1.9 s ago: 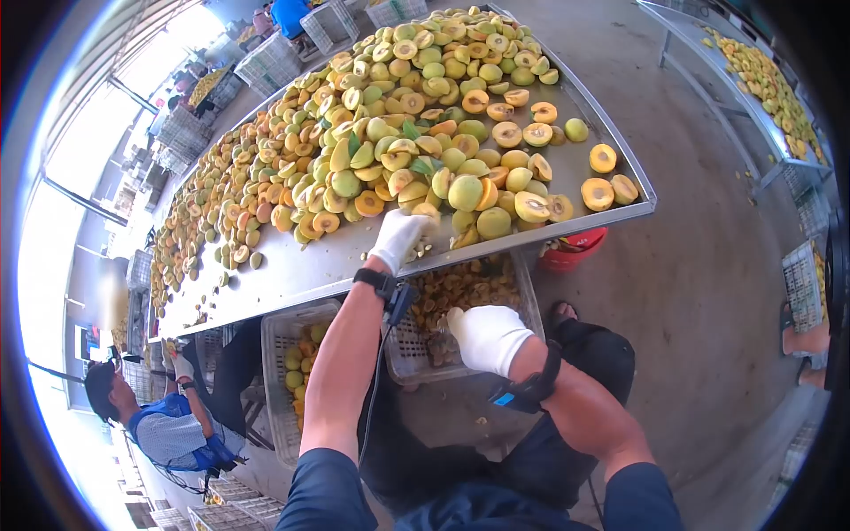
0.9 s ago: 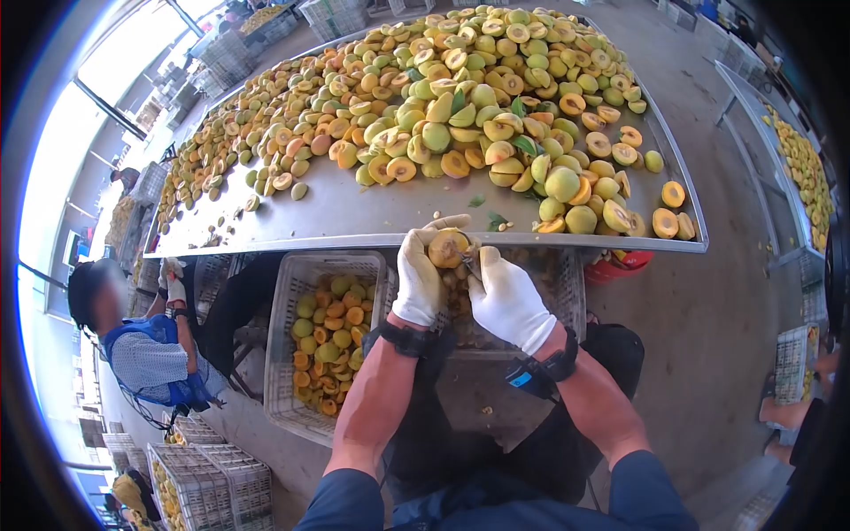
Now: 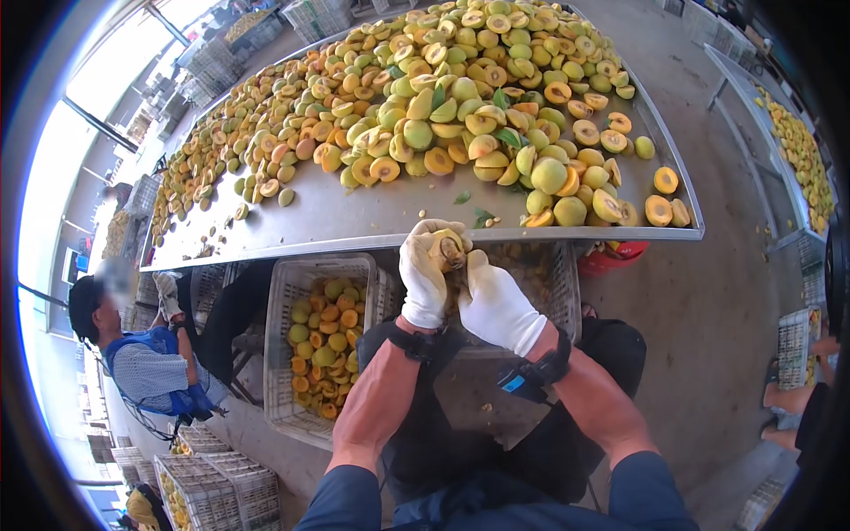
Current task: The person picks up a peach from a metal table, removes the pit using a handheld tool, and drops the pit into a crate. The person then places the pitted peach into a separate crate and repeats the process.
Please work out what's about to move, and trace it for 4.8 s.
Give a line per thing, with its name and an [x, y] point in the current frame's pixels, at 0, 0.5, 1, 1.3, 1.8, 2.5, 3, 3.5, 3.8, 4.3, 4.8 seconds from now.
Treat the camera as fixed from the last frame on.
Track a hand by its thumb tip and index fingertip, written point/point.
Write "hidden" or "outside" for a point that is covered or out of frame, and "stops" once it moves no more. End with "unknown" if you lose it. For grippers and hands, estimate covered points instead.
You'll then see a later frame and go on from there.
metal pitting tool: [464, 265] [463, 268] [474, 264] [462, 275] [461, 281] [478, 297] [479, 358] [486, 358] [508, 307] [475, 273] [506, 230]
yellow peach half: [446, 250] [452, 254] [461, 245] [454, 248] [461, 258] [320, 273] hidden hidden hidden hidden hidden
yellow-green peach half: [539, 202] [539, 202] [539, 202] [539, 202] [539, 202] [539, 202] [545, 201] [550, 199] [463, 226] [448, 249] [471, 255]
left hand: [425, 232]/[454, 228] [441, 239]/[464, 244] [452, 221]/[479, 225] [438, 229]/[457, 228] [449, 225]/[476, 246] [343, 273]/[315, 270] [566, 222]/[548, 221] [575, 203]/[555, 197] [456, 211]/[487, 212] [423, 240]/[450, 224] [469, 246]/[484, 233]
right hand: [465, 284]/[470, 267] [468, 294]/[472, 277] [471, 294]/[466, 285] [462, 308]/[462, 298] [481, 302]/[466, 306] [488, 334]/[474, 318] [502, 372]/[497, 367] [508, 373]/[502, 368] [528, 326]/[526, 315] [477, 284]/[487, 275] [482, 241]/[483, 242]

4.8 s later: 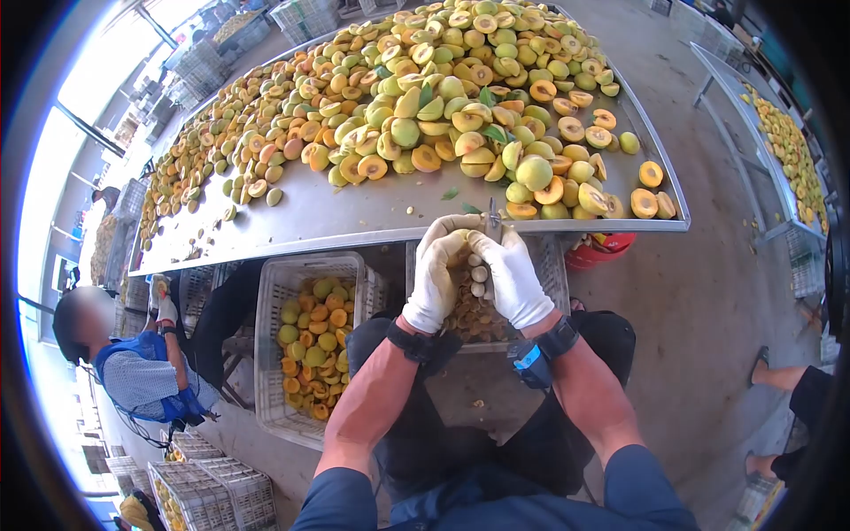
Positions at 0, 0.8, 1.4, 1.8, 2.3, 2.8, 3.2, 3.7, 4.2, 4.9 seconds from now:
metal pitting tool: [494, 223] [462, 266] [462, 269] [462, 270] [463, 272] [463, 274] [452, 270] [445, 280] [455, 269] [448, 281]
yellow-green peach half: [460, 248] [444, 246] [446, 247] [432, 251] [434, 242] [453, 250] [444, 250] [442, 248] [439, 245] [441, 261]
left hand: [458, 238]/[473, 226] [425, 232]/[450, 219] [433, 237]/[447, 229] [427, 237]/[443, 236] [443, 227]/[452, 233] [441, 228]/[462, 225] [426, 231]/[448, 227] [429, 225]/[452, 223] [425, 224]/[446, 216] [438, 250]/[454, 245]
right hand: [471, 234]/[472, 235] [464, 279]/[470, 264] [466, 286]/[471, 275] [452, 290]/[451, 283] [468, 300]/[462, 278] [469, 289]/[473, 267] [458, 289]/[465, 265] [449, 297]/[449, 280] [457, 277]/[463, 267] [454, 302]/[455, 281]

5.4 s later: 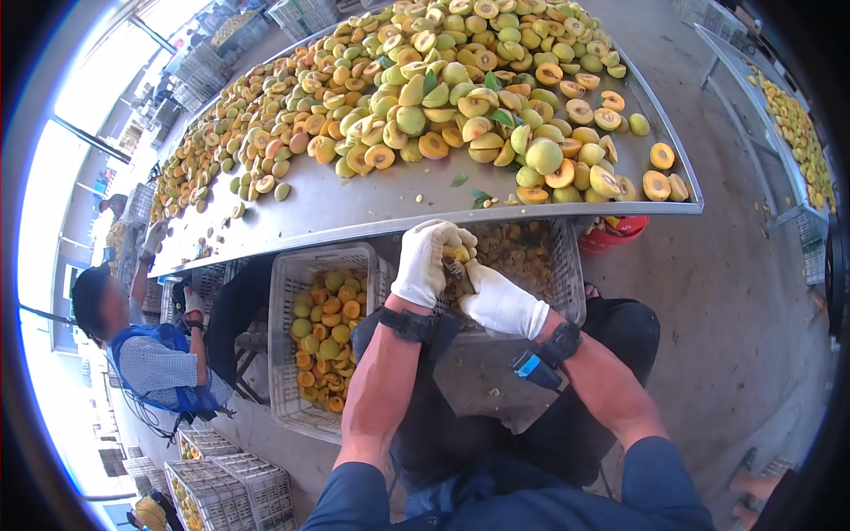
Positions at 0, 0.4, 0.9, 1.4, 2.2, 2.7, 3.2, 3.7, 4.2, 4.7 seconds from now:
metal pitting tool: [460, 273] [455, 274] [476, 249] [468, 268] [500, 278] [490, 306] [495, 303] [495, 254] [471, 248] [469, 256]
yellow-green peach half: [456, 252] [452, 247] [468, 226] [463, 241] [327, 256] hidden hidden hidden hidden hidden
orange-yellow peach half: [531, 195] [531, 195] [531, 195] [531, 195] [531, 195] [531, 195] [532, 190] [439, 224] [447, 226] [449, 235]
left hand: [458, 245]/[467, 241] [445, 235]/[453, 226] [442, 204]/[475, 204] [446, 216]/[476, 230] [313, 230]/[321, 238] [503, 193]/[483, 200] [545, 193]/[527, 190] [427, 214]/[451, 213] [430, 213]/[458, 200] [432, 218]/[454, 211]
right hand: [462, 293]/[460, 274] [459, 287]/[460, 271] [479, 278]/[483, 274] [484, 292]/[479, 292] [515, 288]/[512, 270] [505, 316]/[504, 306] [508, 313]/[505, 305] [504, 275]/[509, 263] [471, 263]/[480, 247] [470, 269]/[475, 248]

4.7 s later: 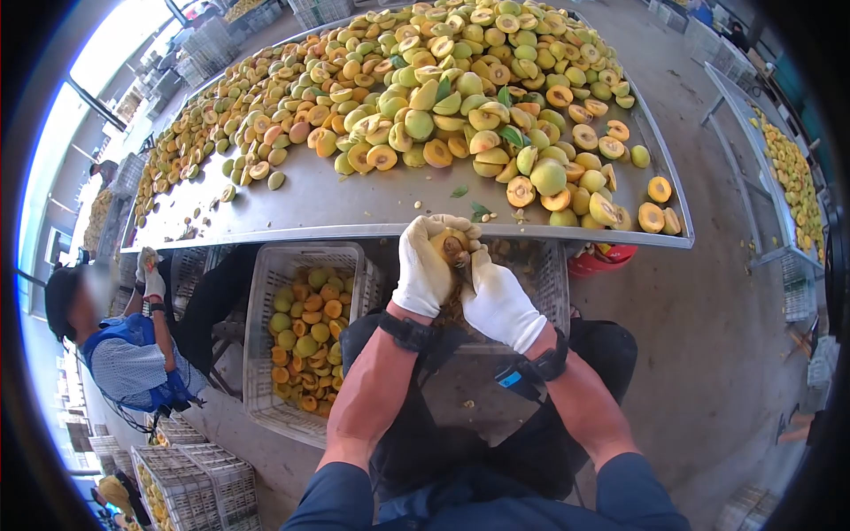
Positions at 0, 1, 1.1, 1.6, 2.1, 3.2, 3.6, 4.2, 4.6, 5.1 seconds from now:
metal pitting tool: [466, 269] [465, 284] [469, 282] [520, 258] [534, 262] [493, 266] [468, 258] [475, 267] [478, 259] [485, 247]
orange-yellow peach half: [450, 247] [461, 257] [462, 252] [420, 232] hidden hidden hidden hidden hidden hidden
large yellow-green peach half: [549, 177] [549, 177] [549, 177] [549, 177] [549, 177] [473, 232] [451, 239] [459, 242] [468, 236] [465, 225]
left hand: [435, 228]/[458, 223] [470, 225]/[487, 211] [469, 223]/[488, 213] [442, 231]/[435, 206] [450, 222]/[445, 197] [442, 210]/[491, 204] [422, 223]/[465, 208] [437, 228]/[473, 212] [443, 222]/[480, 206] [446, 219]/[478, 190]
right hand: [467, 283]/[472, 262] [467, 312]/[466, 310] [471, 313]/[468, 311] [510, 288]/[504, 282] [524, 293]/[520, 286] [490, 286]/[498, 270] [467, 275]/[479, 264] [471, 281]/[479, 266] [477, 276]/[486, 260] [475, 267]/[479, 251]

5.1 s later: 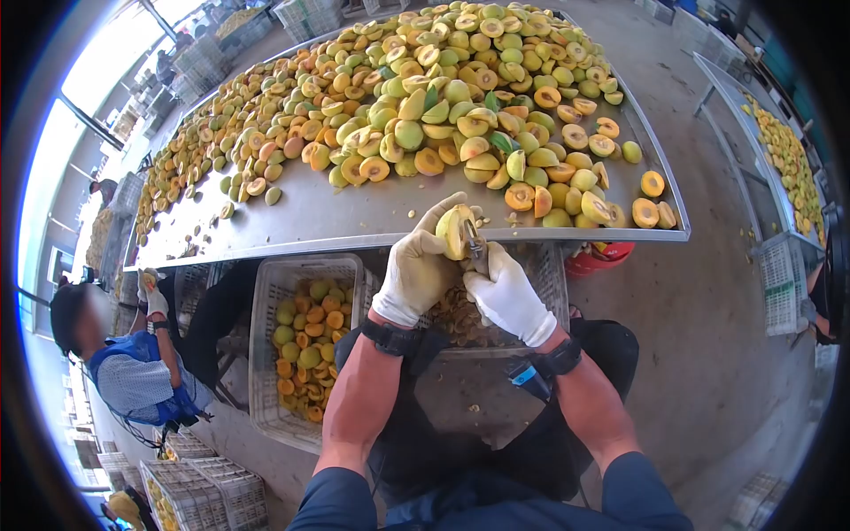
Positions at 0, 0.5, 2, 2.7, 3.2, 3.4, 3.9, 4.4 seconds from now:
metal pitting tool: [477, 252] [478, 261] [473, 262] [472, 262] [471, 277] stops
large yellow-green peach half: [456, 232] [457, 237] [451, 234] [456, 242] [463, 255] [461, 261] [462, 252] [465, 247]
left hand: [435, 227]/[466, 197] [428, 198]/[472, 219] [420, 210]/[460, 200] [433, 231]/[452, 216] [449, 240]/[459, 232] [472, 240]/[474, 240] [452, 225]/[462, 228] [469, 224]/[470, 220]
right hand: [467, 273]/[471, 256] [482, 276]/[487, 263] [474, 276]/[481, 264] [471, 273]/[478, 259] [473, 297]/[480, 273] [474, 298]/[481, 278] [452, 302]/[448, 293] [458, 298]/[460, 298]

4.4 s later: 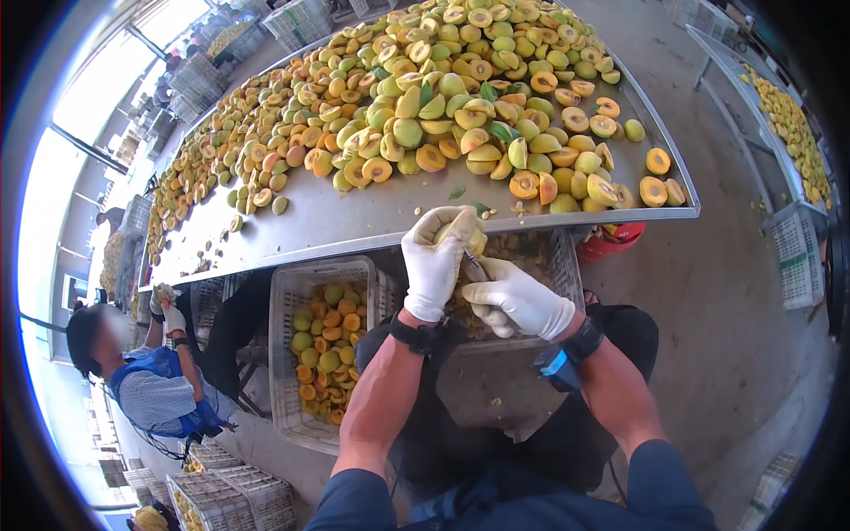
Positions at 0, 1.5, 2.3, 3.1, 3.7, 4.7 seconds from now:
metal pitting tool: [473, 268] [516, 267] [433, 383] [527, 270] [579, 196] [464, 247]
large yellow-green peach half: [470, 240] [455, 258] hidden hidden hidden hidden
orange peach half: [547, 189] [547, 189] [547, 189] [541, 185] [535, 182] [445, 226]
left hand: [472, 217]/[473, 212] [451, 232]/[466, 230] [339, 397]/[329, 402] [552, 208]/[552, 197] [522, 170]/[522, 171] [415, 201]/[454, 205]
right hand: [466, 292]/[469, 292] [526, 291]/[520, 254] [474, 407]/[436, 376] [479, 391]/[412, 320] [577, 212]/[585, 174] [465, 262]/[472, 247]

